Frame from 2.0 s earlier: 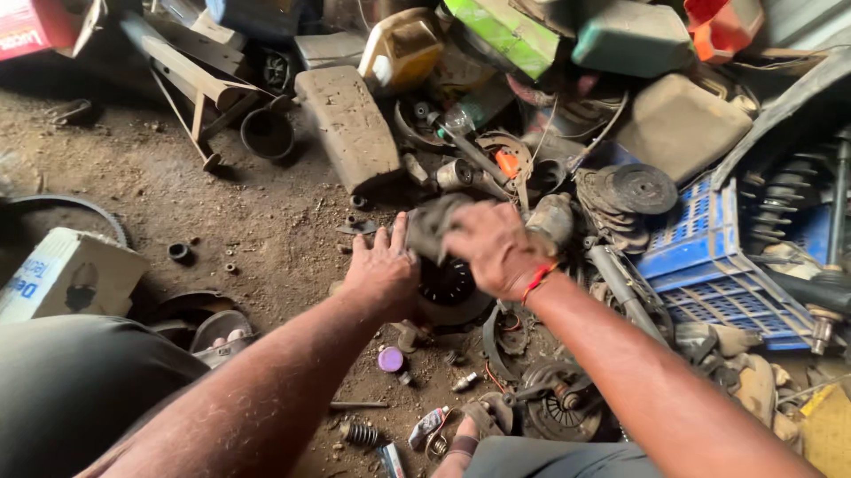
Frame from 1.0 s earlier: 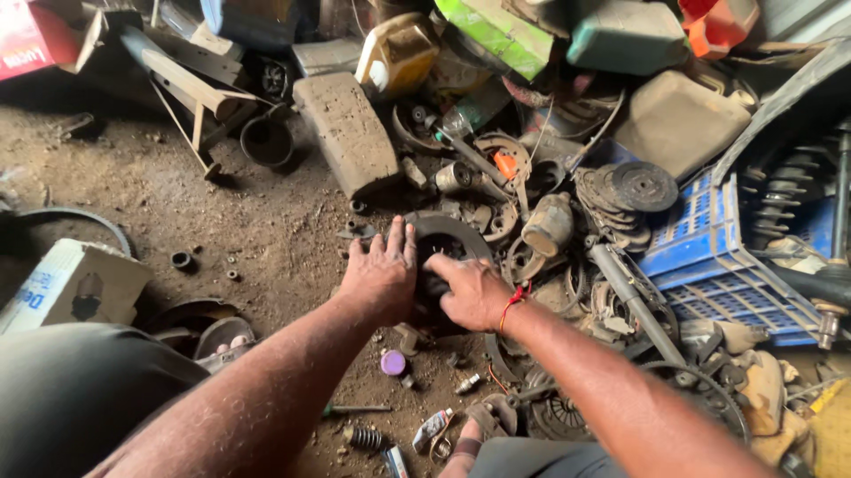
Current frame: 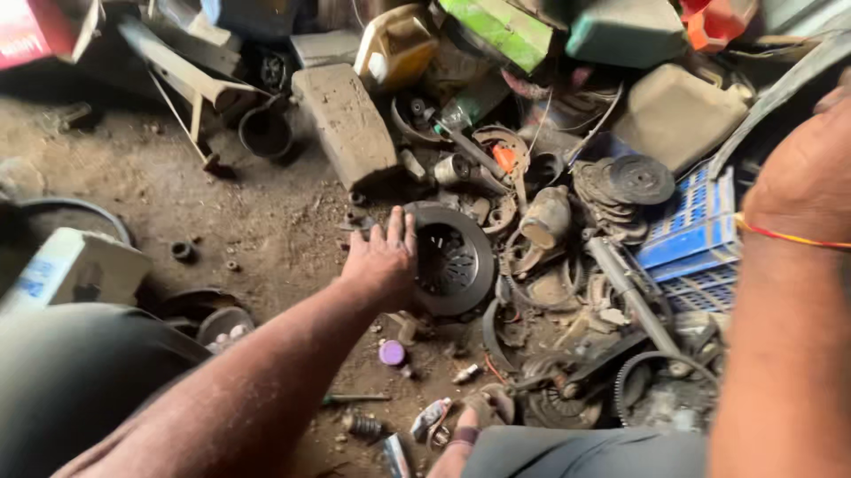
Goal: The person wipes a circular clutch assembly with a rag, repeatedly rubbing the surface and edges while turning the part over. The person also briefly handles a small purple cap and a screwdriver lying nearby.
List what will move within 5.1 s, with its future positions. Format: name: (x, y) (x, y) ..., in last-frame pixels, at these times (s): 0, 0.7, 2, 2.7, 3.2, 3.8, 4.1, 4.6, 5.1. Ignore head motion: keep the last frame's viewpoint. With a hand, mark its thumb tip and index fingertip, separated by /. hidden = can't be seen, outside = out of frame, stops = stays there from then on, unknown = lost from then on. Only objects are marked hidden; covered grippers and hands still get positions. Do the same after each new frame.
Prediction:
dirty grey-brown rag: (613, 157) (495, 221) (484, 198) (452, 306) (445, 301) (453, 272) (444, 227) (439, 240) (440, 251)
left hand: (426, 312)/(405, 212) (414, 311)/(402, 215) (427, 321)/(408, 215) (423, 307)/(405, 212) (412, 290)/(409, 210) (411, 292)/(404, 211) (407, 276)/(412, 212) (410, 305)/(405, 213) (405, 300)/(400, 213)
right hand: (671, 141)/(668, 111) (491, 229)/(501, 222) (478, 233)/(459, 224) (475, 296)/(468, 296) (473, 296)/(470, 304) (469, 239)/(471, 238) (432, 230)/(428, 226) (439, 236)/(445, 236) (483, 273)/(473, 273)

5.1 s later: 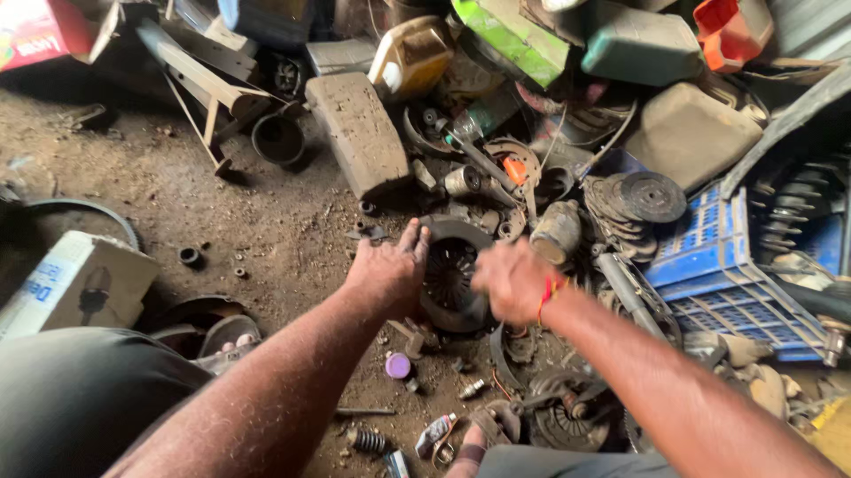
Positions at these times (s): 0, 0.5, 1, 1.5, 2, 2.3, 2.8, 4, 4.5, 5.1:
dirty grey-brown rag: (458, 266) (459, 278) (447, 270) (481, 233) (461, 273) (464, 237) (483, 227) (549, 299) (529, 321) (528, 346)
round metal clutch pressure plate: (445, 274) (449, 268) (459, 270) (459, 275) (448, 278) (452, 277) (460, 274) (459, 272) (480, 272) (480, 272)
left hand: (423, 317)/(420, 228) (425, 315)/(424, 222) (418, 285)/(430, 220) (432, 318)/(428, 228) (424, 311)/(419, 230) (427, 311)/(419, 234) (430, 297)/(432, 221) (488, 313)/(453, 235) (514, 320)/(507, 318) (552, 342)/(552, 340)
right hand: (502, 290)/(491, 290) (477, 262)/(488, 261) (447, 265)/(444, 258) (505, 235)/(496, 223) (480, 276)/(471, 277) (472, 285)/(468, 282) (505, 223)/(489, 210) (575, 275)/(560, 259) (545, 311)/(543, 289) (508, 358)/(488, 323)

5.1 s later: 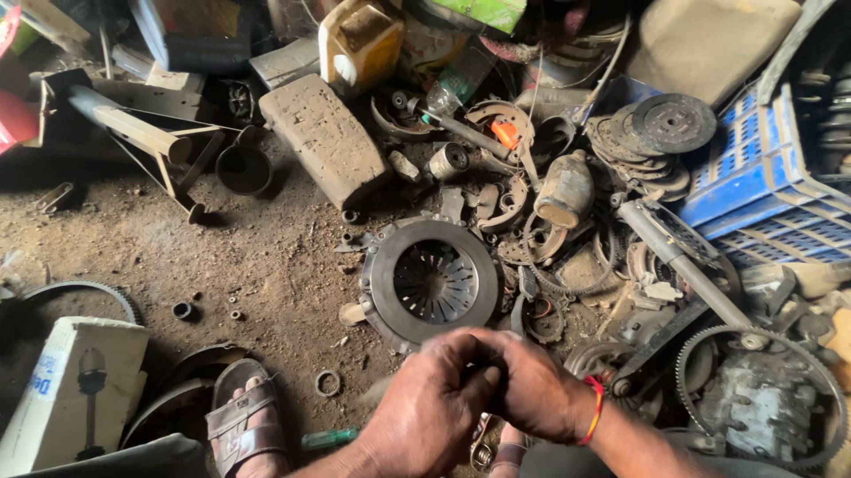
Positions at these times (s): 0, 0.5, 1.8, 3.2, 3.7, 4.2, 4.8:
dirty grey-brown rag: (481, 374) (462, 373) (420, 284) (411, 227) (415, 229) (463, 271) (483, 302)
left hand: (499, 373)/(508, 364) (512, 452)/(523, 420) (379, 312)/(348, 281) (398, 313)/(359, 267) (391, 313)/(347, 263) (386, 301)/(351, 295) (401, 286)/(353, 242)
right hand: (465, 390)/(436, 351) (482, 368)/(482, 357) (412, 349)/(411, 284) (416, 269)/(403, 229) (438, 253)/(434, 211) (464, 302)/(500, 261) (480, 342)/(509, 310)

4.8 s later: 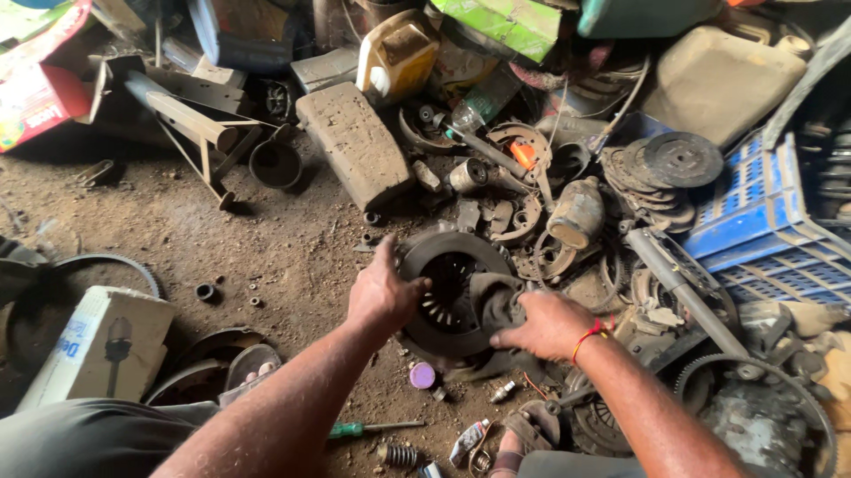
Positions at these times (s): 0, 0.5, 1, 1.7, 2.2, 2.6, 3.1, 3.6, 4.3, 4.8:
dirty grey-brown rag: (500, 305) (563, 252) (499, 270) (524, 250) (414, 225) (414, 221) (447, 215) (391, 238) (347, 255) (348, 261)
round metal clutch pressure plate: (455, 295) (447, 290) (437, 276) (440, 282) (434, 285) (433, 283) (441, 285) (437, 289) (442, 297) (443, 297)
left hand: (428, 283)/(386, 239) (426, 299)/(386, 230) (489, 330)/(472, 283) (477, 337)/(477, 289) (475, 336)/(463, 300) (475, 339)/(462, 302) (479, 338)/(478, 288) (477, 341)/(477, 290) (478, 345)/(470, 299) (472, 345)/(469, 300)
right hand: (494, 341)/(523, 316) (560, 260)/(566, 254) (483, 294)/(508, 266) (521, 227)/(519, 217) (434, 230)/(427, 226) (433, 218)/(430, 221) (473, 221)/(455, 212) (462, 221)/(444, 222) (406, 230)/(400, 227) (386, 243)/(368, 255)

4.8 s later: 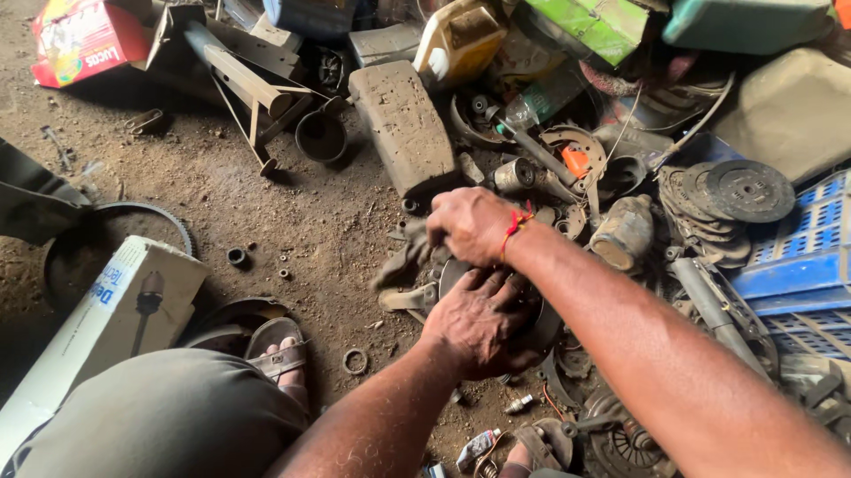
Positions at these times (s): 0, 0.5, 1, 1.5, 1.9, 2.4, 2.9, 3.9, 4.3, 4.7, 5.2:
dirty grey-brown rag: (407, 252) (416, 261) (487, 218) (419, 240) (425, 259) (406, 254) (500, 209) (558, 255) (564, 297) (536, 375) (573, 326)
round metal clutch pressure plate: (499, 303) (491, 303) (496, 292) (494, 296) (489, 295) (495, 295) (499, 289) (496, 289) (491, 284) (490, 285) (485, 297)
left hand: (525, 357)/(524, 309) (534, 353)/(542, 291) (532, 357)/(531, 304) (534, 355)/(524, 305) (532, 351)/(535, 305) (536, 350)/(533, 292) (536, 352)/(532, 302) (533, 349)/(527, 295) (533, 346)/(529, 289) (534, 347)/(526, 280) (537, 328)/(503, 259)
right hand: (449, 240)/(428, 249) (435, 253)/(418, 262) (528, 234)/(517, 227) (445, 236)/(436, 238) (445, 248)/(428, 261) (445, 245)/(425, 256) (538, 230)/(512, 224) (555, 261)/(557, 252) (563, 302)/(561, 300) (592, 318)/(588, 320) (590, 304)/(586, 297)

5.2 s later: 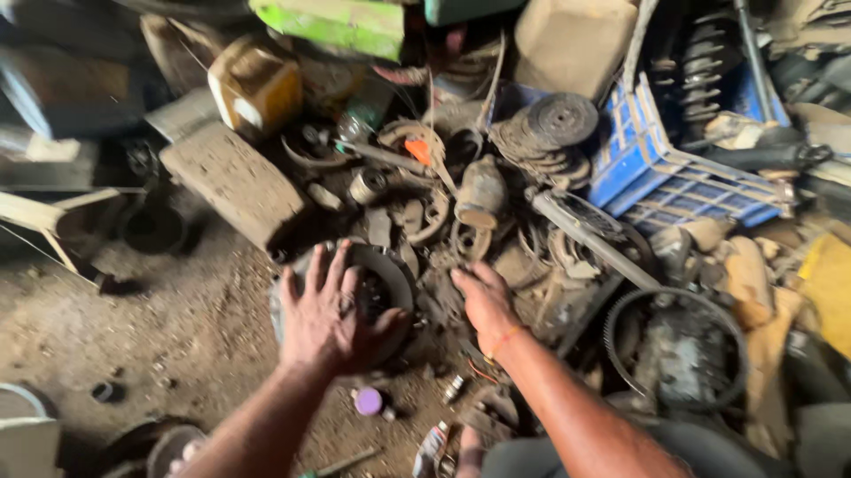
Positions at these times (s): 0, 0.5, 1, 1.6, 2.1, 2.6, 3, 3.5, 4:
dirty grey-brown rag: (449, 297) (433, 256) (415, 242) (390, 226) (437, 283) (417, 263) (442, 367) (445, 268) (460, 274)
round metal clutch pressure plate: (346, 305) (365, 282) (360, 282) (361, 287) (361, 283) (353, 289) (350, 287) (380, 284) (369, 284)
left hand: (400, 314)/(353, 264) (416, 279)/(365, 243) (413, 278)/(362, 244) (411, 281)/(363, 245) (411, 277)/(365, 244) (405, 283)/(358, 251) (400, 280)/(348, 248) (400, 298)/(348, 254) (413, 283)/(367, 232)
right hand: (455, 272)/(451, 268) (426, 246)/(423, 236) (410, 249)/(407, 243) (392, 231)/(386, 228) (435, 290)/(428, 280) (415, 253)/(408, 249) (428, 297)/(425, 286) (441, 273)/(441, 260) (484, 256)/(472, 247)

